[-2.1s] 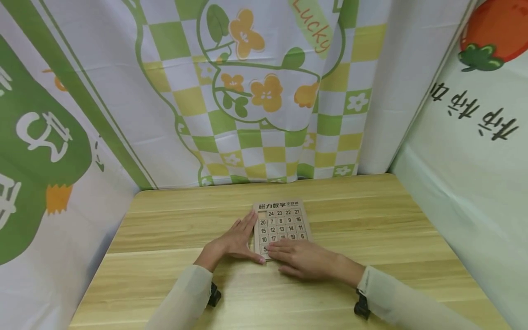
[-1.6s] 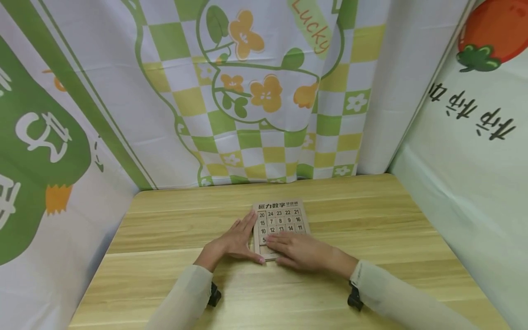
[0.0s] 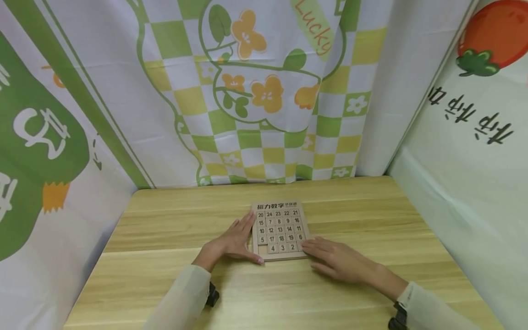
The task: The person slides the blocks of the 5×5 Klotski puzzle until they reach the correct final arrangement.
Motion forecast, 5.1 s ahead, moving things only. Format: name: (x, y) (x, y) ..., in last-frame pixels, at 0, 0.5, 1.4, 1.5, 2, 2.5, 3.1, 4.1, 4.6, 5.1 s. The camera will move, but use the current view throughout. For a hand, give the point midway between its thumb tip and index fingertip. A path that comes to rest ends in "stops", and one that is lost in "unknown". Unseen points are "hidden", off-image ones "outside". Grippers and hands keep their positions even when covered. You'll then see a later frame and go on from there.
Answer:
right hand: (309, 256) (300, 258) (297, 242) (297, 237) (298, 222) (299, 223) (301, 232) unknown

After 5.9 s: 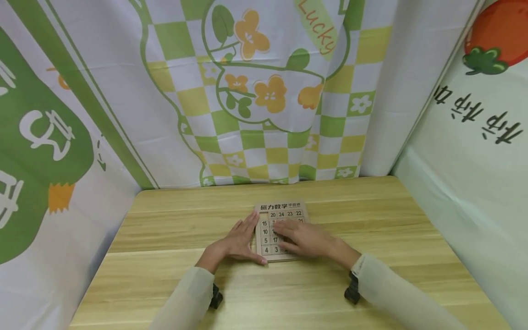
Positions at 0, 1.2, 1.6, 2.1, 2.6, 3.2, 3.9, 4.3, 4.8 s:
right hand: (279, 235) (274, 253) (274, 251) (276, 251) (296, 254) unknown

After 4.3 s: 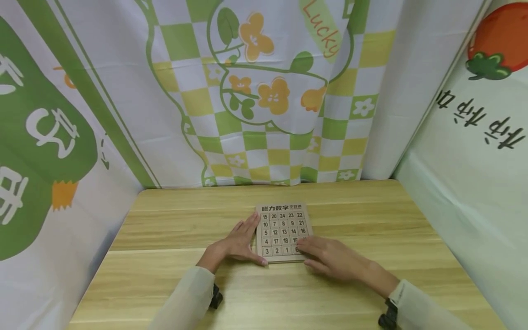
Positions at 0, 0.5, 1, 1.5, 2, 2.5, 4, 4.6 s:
right hand: (304, 252) (308, 230) (304, 223) (304, 228) (305, 232) (303, 231) (282, 225) (286, 226)

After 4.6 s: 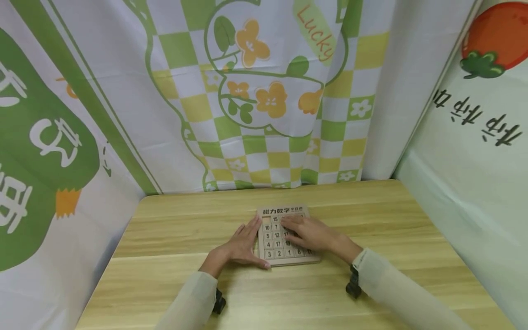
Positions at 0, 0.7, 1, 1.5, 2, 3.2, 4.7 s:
wooden tile 2: (280, 254) hidden hidden hidden hidden (279, 253) (269, 254)
right hand: (287, 228) (279, 257) (277, 266) (277, 259) (277, 256) (313, 259) (305, 251)

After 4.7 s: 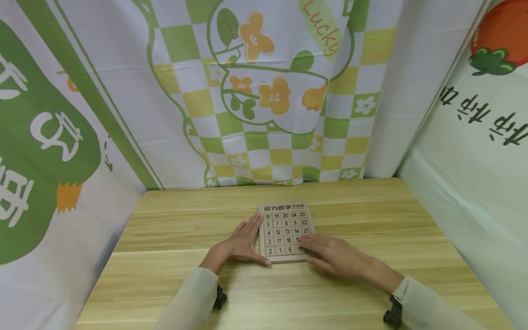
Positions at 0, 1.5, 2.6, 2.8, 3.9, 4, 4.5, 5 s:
right hand: (306, 249) (305, 231) (284, 230) (279, 230) (289, 225) (289, 225) (288, 233) (281, 257)

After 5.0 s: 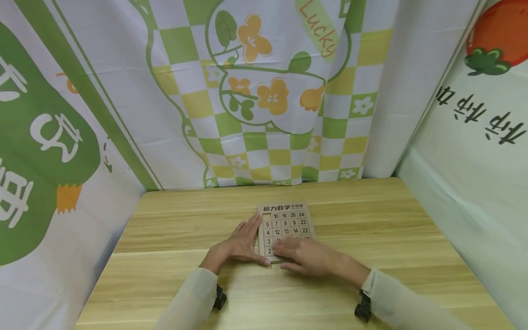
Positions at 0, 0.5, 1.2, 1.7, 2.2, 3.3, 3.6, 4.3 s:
right hand: (280, 257) (277, 260) (275, 252) (284, 249) (302, 251) (308, 258) (304, 258) (305, 239)

